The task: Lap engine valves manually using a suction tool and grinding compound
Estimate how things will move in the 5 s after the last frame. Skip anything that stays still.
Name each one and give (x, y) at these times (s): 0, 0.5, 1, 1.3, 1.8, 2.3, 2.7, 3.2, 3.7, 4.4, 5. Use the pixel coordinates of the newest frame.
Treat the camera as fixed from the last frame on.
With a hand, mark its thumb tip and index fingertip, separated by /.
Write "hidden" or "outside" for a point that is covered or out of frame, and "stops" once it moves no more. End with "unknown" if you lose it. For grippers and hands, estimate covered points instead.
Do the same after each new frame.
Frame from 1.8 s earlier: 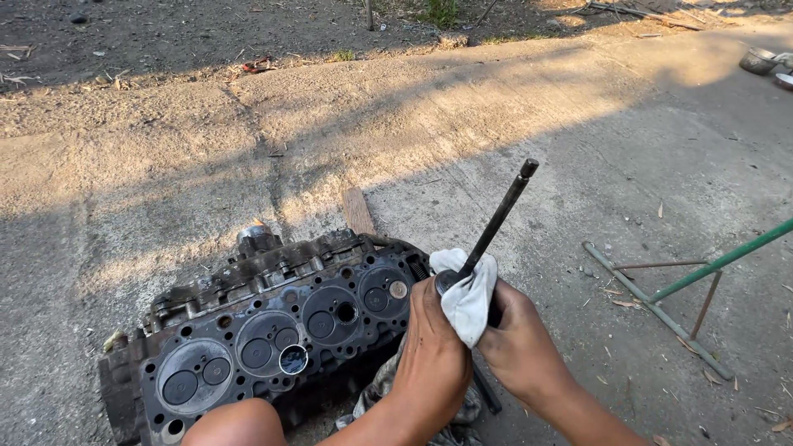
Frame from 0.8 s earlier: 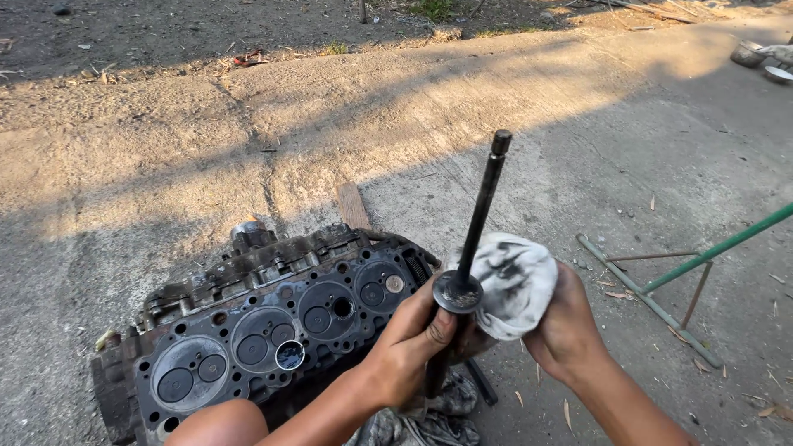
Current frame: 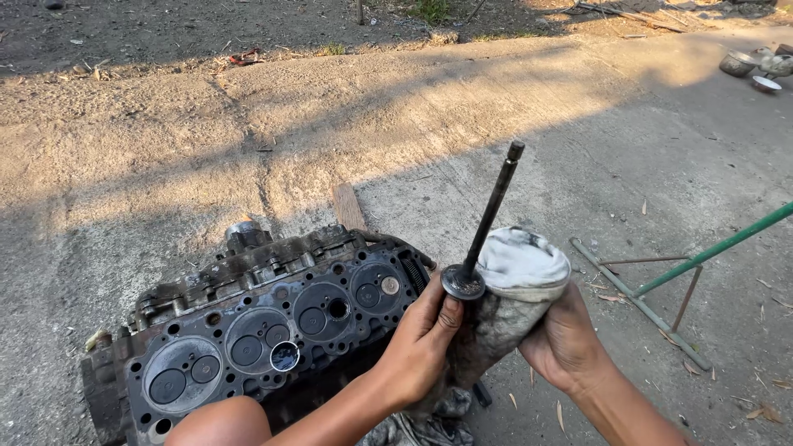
engine valve on black suction lapping tool: (462, 282) (458, 282) (465, 291) (481, 320) (463, 281) (451, 279) (490, 314) (455, 285) (468, 298) (492, 317) (427, 266)
dirty white rag: (514, 287) (486, 303) (500, 297) (491, 283) (530, 302) (510, 309) (546, 289) (501, 325) (498, 315) (487, 276) (529, 305)
left hand: (462, 299)/(479, 275) (462, 301)/(455, 277) (466, 306)/(487, 287) (468, 332)/(488, 351) (443, 292)/(479, 284) (432, 280)/(460, 298) (466, 306)/(502, 335) (443, 301)/(457, 291) (452, 313)/(468, 299) (472, 311)/(495, 344) (451, 290)/(427, 269)
right hand: (528, 287)/(514, 246) (463, 329)/(461, 287) (506, 322)/(490, 287) (490, 303)/(482, 269) (558, 291)/(528, 231) (538, 311)/(533, 259) (569, 282)/(519, 251) (502, 347)/(491, 291) (490, 320)/(479, 296) (503, 285)/(499, 283) (614, 258)/(551, 245)

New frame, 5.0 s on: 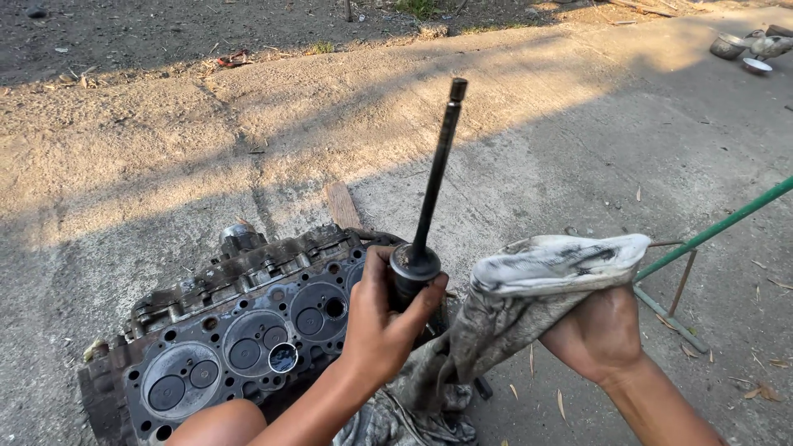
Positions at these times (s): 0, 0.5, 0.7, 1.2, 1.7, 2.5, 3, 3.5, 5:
engine valve on black suction lapping tool: (415, 263) (438, 279) (436, 277) (439, 289) (449, 301) (439, 307) (440, 307) (442, 314) (452, 314)
dirty white rag: (520, 297) (485, 299) (443, 302) (459, 303) (479, 297) (506, 292) (525, 302) (530, 320) (475, 346)
left hand: (440, 286)/(416, 266) (458, 294)/(456, 291) (445, 321)/(463, 276) (466, 314)/(459, 287) (474, 341)/(470, 332) (452, 359)/(439, 347) (453, 356)/(439, 345) (455, 362)/(443, 355) (492, 366)/(492, 304)
right hand: (603, 247)/(541, 237) (473, 343)/(464, 263) (429, 320)/(431, 263) (453, 310)/(438, 278) (474, 315)/(465, 289) (546, 276)/(518, 250) (578, 275)/(541, 247) (522, 311)/(504, 278) (481, 335)/(469, 311)

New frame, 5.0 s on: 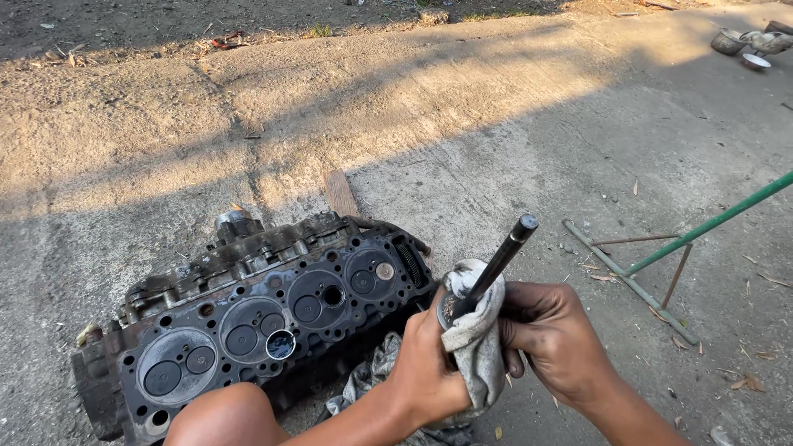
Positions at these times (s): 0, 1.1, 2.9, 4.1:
engine valve on black suction lapping tool: (457, 308) (468, 359) (299, 209) (324, 179)
dirty white rag: (478, 341) (471, 391) (492, 387) hidden
left hand: (497, 361)/(499, 299) (480, 417)/(502, 385) (326, 233)/(326, 237) (347, 199)/(344, 206)
right hand: (485, 329)/(474, 305) (501, 347)/(487, 339) (623, 330)/(631, 344) unknown

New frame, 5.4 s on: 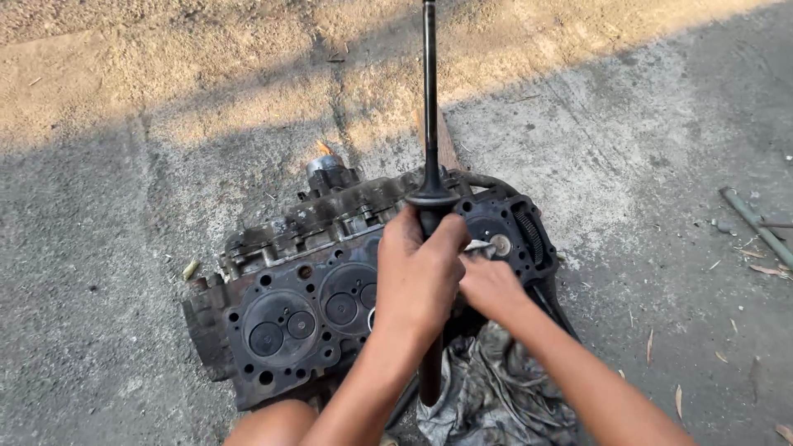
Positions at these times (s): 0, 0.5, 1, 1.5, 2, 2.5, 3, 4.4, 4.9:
engine valve on black suction lapping tool: (431, 198) (401, 198) (420, 184) (440, 187) (449, 185) (442, 186) (449, 188) (451, 209) (467, 204)
dirty white rag: (496, 378) (489, 366) (533, 328) (504, 358) (523, 336) (528, 341) (539, 344) (565, 405) (553, 385)
left hand: (460, 223)/(460, 234) (437, 229)/(431, 234) (445, 212)/(453, 227) (465, 213)/(471, 229) (471, 213)/(478, 228) (466, 212)/(469, 221) (469, 214)/(477, 231) (470, 240)/(465, 243) (493, 236)/(484, 223)
right hand: (464, 280)/(468, 286) (449, 292)/(454, 286) (584, 318)/(570, 296) (520, 292)/(516, 292) (469, 261)/(473, 280) (454, 297)/(458, 303) (463, 292)/(471, 289) outside/(695, 427) unknown

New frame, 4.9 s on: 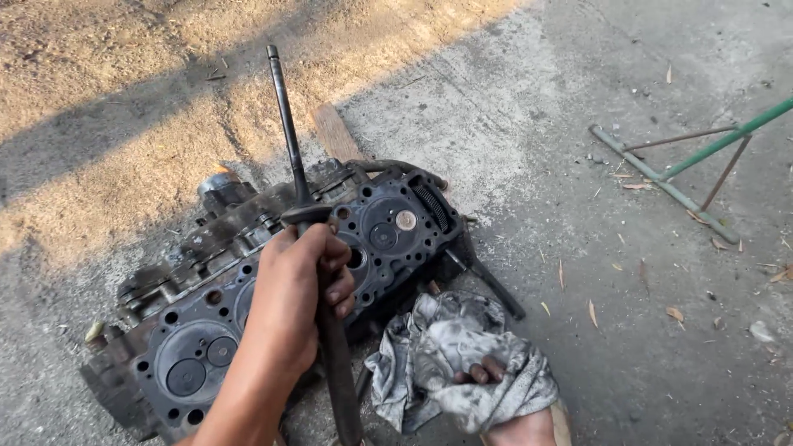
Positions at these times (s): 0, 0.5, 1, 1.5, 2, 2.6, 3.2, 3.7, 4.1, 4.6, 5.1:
engine valve on black suction lapping tool: (306, 214) (293, 204) (297, 202) (304, 212) (295, 210) (300, 218) (283, 213) (275, 212) stops
dirty white rag: (476, 353) (465, 339) (455, 326) (427, 341) (445, 321) (432, 337) (439, 328) (434, 339) (433, 327) (433, 327) (425, 335)
left hand: (338, 239)/(332, 228) (322, 228)/(322, 236) (323, 228)/(328, 234) (324, 233)/(333, 244) (319, 234)/(326, 242) (322, 242)/(332, 246) (309, 233)/(317, 246) (303, 235)/(310, 247) (297, 236)/(305, 246) (303, 229)/(314, 241) (305, 230)/(309, 243)

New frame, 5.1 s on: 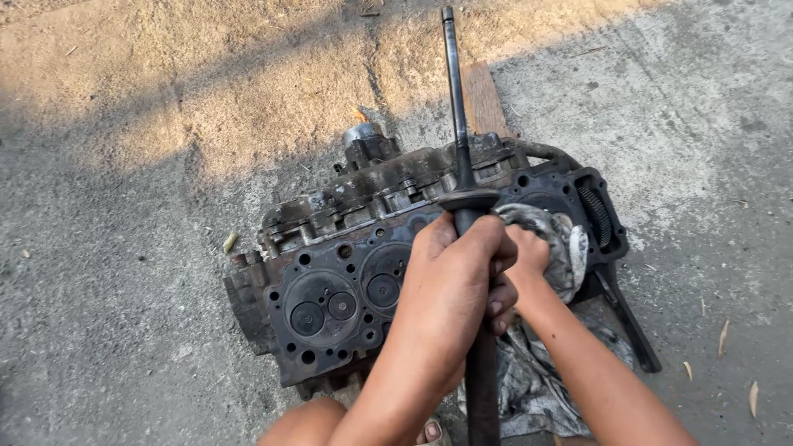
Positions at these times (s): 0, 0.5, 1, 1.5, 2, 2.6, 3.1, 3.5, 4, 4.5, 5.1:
engine valve on black suction lapping tool: (467, 198) (451, 203) (464, 208) (466, 193) (486, 188) (464, 184) (460, 191) (454, 181) (477, 190) (482, 182) (486, 181)
dirty white rag: (527, 344) (542, 341) (541, 353) (546, 364) (548, 369) (526, 351) (532, 335) (532, 365) (549, 372) (555, 373) (558, 371)
left hand: (497, 232)/(499, 249) (481, 231)/(487, 245) (489, 242)/(498, 255) (491, 226)/(505, 239) (513, 220)/(520, 233) (489, 215)/(499, 233) (488, 221)/(492, 237) (486, 216)/(491, 233) (505, 222)/(511, 239) (510, 212)/(524, 225) (512, 216)/(518, 227)
right hand: (500, 244)/(505, 257) (526, 287)/(549, 280) (522, 266)/(525, 248) (517, 279)/(529, 282) (515, 276)/(527, 283) (508, 269)/(503, 261) (556, 242)/(559, 240) (493, 256)/(500, 250) (493, 254)/(501, 253) (511, 267)/(517, 268) (496, 268)/(501, 274)

